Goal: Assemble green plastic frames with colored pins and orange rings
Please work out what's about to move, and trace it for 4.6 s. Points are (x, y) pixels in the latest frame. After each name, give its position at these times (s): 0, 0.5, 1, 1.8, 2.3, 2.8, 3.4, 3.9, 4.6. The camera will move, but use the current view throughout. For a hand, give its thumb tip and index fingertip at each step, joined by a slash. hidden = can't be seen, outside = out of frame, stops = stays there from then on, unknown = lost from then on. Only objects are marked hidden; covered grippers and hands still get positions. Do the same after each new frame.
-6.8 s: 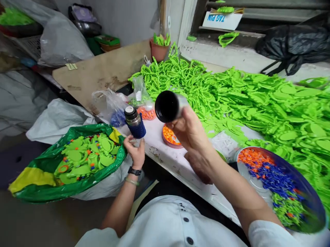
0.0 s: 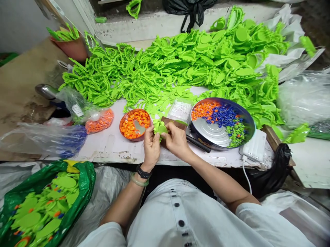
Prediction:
green plastic frame: (159, 129) (160, 131) (159, 132) (157, 131) (155, 134) (159, 137) (159, 138) (174, 142) (183, 145)
flat green plastic plate: (162, 128) (163, 129) (162, 129) (160, 129) (157, 133) (158, 137) (158, 135) (175, 140) (185, 144)
left hand: (158, 133)/(154, 127) (158, 131)/(154, 125) (156, 132)/(153, 126) (155, 134)/(152, 130) (153, 135)/(150, 132) (158, 140)/(155, 133) (149, 127)/(158, 124) (173, 134)/(172, 124) (185, 140)/(184, 126)
right hand: (163, 135)/(164, 135) (160, 136)/(164, 131) (159, 137)/(162, 133) (163, 136)/(162, 140) (158, 139)/(158, 142) (158, 142)/(162, 139) (182, 109)/(181, 112) (168, 129)/(168, 130) (185, 137)/(182, 133)

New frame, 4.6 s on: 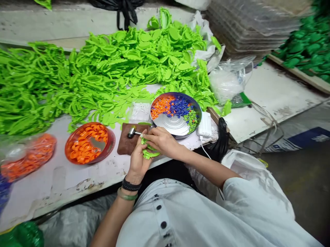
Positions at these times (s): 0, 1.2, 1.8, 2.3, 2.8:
green plastic frame: (150, 149) (151, 140) (150, 139) (152, 138) (158, 138)
flat green plastic plate: (151, 148) (152, 138) (150, 138) (152, 136) (159, 137)
left hand: (149, 144)/(146, 129) (148, 135)/(146, 125) (146, 135)/(145, 125) (148, 136)/(147, 126) (153, 137)/(153, 129)
right hand: (148, 140)/(145, 136) (185, 119)/(183, 120) (190, 132)/(189, 128) (175, 121)/(174, 124) (154, 127)/(156, 128)

